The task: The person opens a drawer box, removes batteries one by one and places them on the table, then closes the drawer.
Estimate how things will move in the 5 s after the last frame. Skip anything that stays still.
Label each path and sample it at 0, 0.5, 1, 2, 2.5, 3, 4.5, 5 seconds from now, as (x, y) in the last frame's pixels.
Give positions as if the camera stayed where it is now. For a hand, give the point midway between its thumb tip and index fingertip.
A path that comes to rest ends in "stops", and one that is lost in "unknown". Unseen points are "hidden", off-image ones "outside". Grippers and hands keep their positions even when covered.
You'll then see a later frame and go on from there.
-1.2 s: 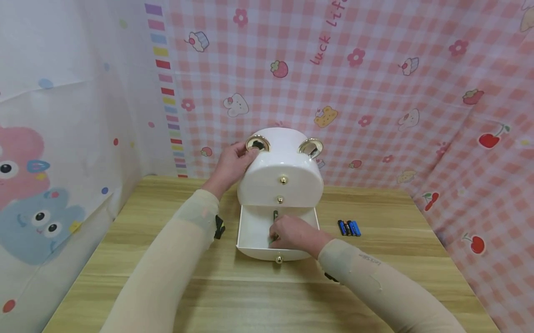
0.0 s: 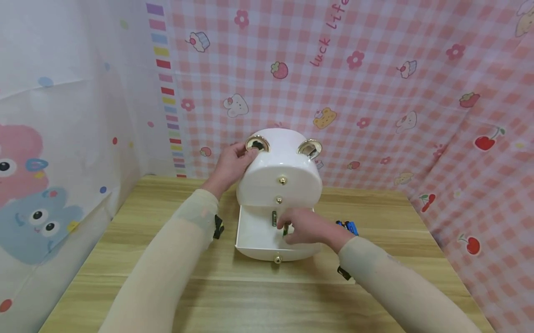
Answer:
green and yellow battery: (285, 229) (342, 214) (363, 226) (357, 228) stops
right hand: (281, 232) (330, 212) (350, 219) (347, 221) (348, 222) (354, 218) (310, 222) (282, 227)

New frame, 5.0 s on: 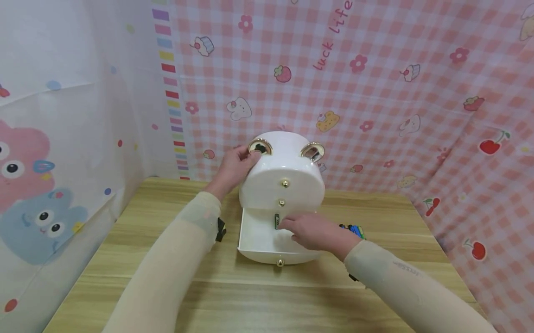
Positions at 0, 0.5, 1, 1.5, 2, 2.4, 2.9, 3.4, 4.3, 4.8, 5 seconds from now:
dark green battery: (277, 221) hidden hidden hidden hidden hidden hidden hidden (280, 235) stops
right hand: (284, 230) (275, 224) (274, 223) (279, 223) (279, 224) (278, 226) (277, 227) (278, 232) (281, 237) (279, 237) (276, 235)

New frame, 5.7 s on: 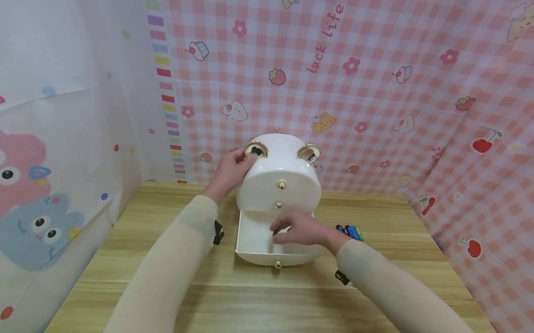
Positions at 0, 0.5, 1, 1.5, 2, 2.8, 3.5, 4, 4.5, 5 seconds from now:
dark green battery: (275, 231) (285, 225) (310, 219) (346, 209) (370, 212) (374, 229) (365, 234) stops
right hand: (271, 232) (282, 225) (306, 217) (339, 205) (359, 206) (363, 226) (358, 229) (356, 228) stops

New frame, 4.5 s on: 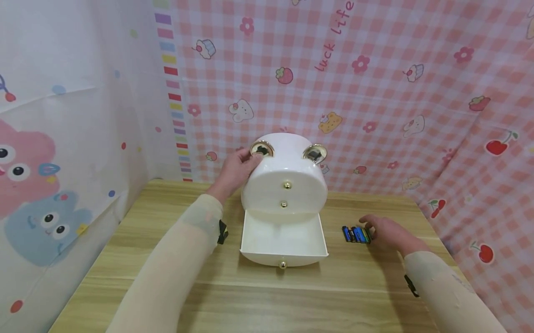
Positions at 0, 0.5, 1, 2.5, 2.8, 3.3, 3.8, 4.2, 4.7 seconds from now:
right hand: (361, 230) (360, 231) (360, 232) (362, 228) (362, 224) (361, 216) (359, 215) (348, 224) (339, 243)

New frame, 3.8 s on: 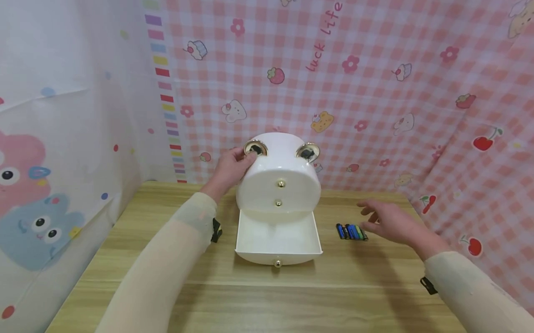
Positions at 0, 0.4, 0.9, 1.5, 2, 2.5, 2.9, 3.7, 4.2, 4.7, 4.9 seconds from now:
right hand: (351, 213) (342, 221) (333, 240) (316, 266) (296, 268) (280, 262) (276, 260) (274, 261) (274, 260) (274, 253) (274, 251)

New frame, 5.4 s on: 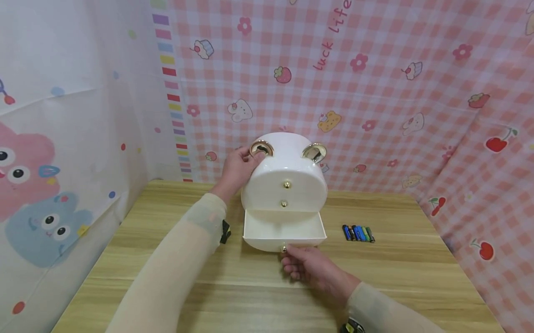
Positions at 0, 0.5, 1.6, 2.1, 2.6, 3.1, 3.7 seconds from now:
white drawer with gold knob: (284, 231) (283, 229) (282, 224) (282, 221) stops
right hand: (280, 247) (278, 243) (278, 235) (278, 228) (278, 225) stops

